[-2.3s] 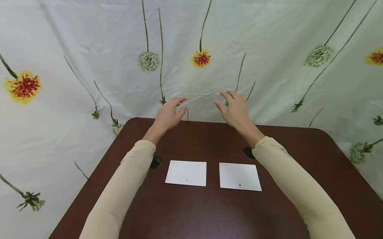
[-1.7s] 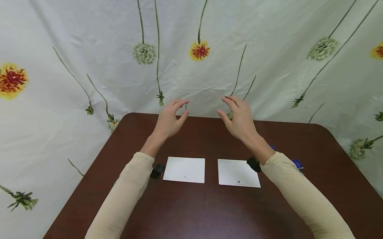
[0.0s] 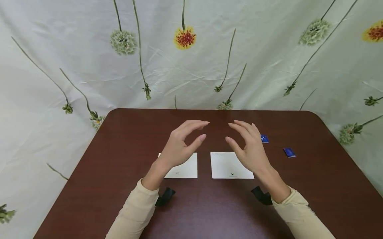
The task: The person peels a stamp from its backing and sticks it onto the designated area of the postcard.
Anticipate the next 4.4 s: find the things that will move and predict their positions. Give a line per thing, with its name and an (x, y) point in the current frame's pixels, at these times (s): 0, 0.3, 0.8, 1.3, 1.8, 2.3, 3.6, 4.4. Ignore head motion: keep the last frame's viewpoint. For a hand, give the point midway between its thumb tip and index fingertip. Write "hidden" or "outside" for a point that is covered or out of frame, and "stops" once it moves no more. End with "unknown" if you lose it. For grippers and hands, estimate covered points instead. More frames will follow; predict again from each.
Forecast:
left hand: (199, 130) (209, 130) (232, 135) (243, 139) (245, 140) (240, 141) (240, 142) (239, 144)
right hand: (220, 132) (229, 130) (243, 130) (250, 132) (251, 133) (248, 136) (253, 141) (249, 141)

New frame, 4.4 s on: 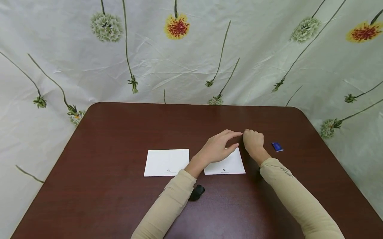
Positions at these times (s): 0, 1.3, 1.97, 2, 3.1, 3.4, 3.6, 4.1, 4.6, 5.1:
blue stamp with pale grey back: hidden (247, 128) (228, 121) (227, 121) (200, 118) (199, 119) (199, 120) (202, 121) (201, 125) (200, 127)
small white square backing paper: hidden (247, 128) (228, 121) (227, 121) (200, 118) (198, 119) (198, 120) (201, 121) (201, 125) (199, 127)
left hand: (232, 140) (228, 136) (214, 127) (214, 127) (195, 123) (193, 123) (193, 124) (195, 123) (192, 123) (191, 121)
right hand: (240, 137) (243, 125) (226, 118) (225, 118) (196, 120) (194, 122) (195, 122) (197, 123) (196, 123) (194, 125)

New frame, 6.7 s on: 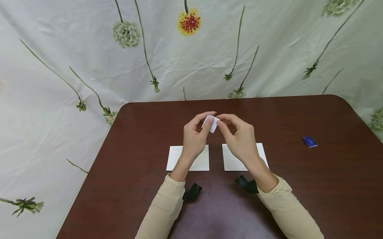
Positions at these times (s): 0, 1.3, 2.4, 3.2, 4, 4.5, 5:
left hand: (206, 116) (209, 116) (208, 122) stops

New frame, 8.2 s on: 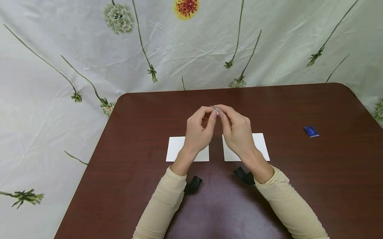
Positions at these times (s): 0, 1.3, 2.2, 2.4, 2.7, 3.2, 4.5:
right hand: (209, 109) (211, 108) (212, 107) (212, 107) (212, 106) (213, 106) (215, 104)

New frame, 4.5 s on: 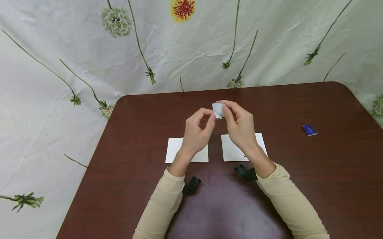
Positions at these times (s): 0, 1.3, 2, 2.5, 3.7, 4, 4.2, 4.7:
small white square backing paper: (218, 116) (218, 115) (218, 108) (208, 103) (157, 91) (150, 94) (145, 96) (139, 105)
left hand: (207, 117) (207, 118) (206, 115) (197, 111) (150, 99) (143, 101) (140, 102) (133, 111)

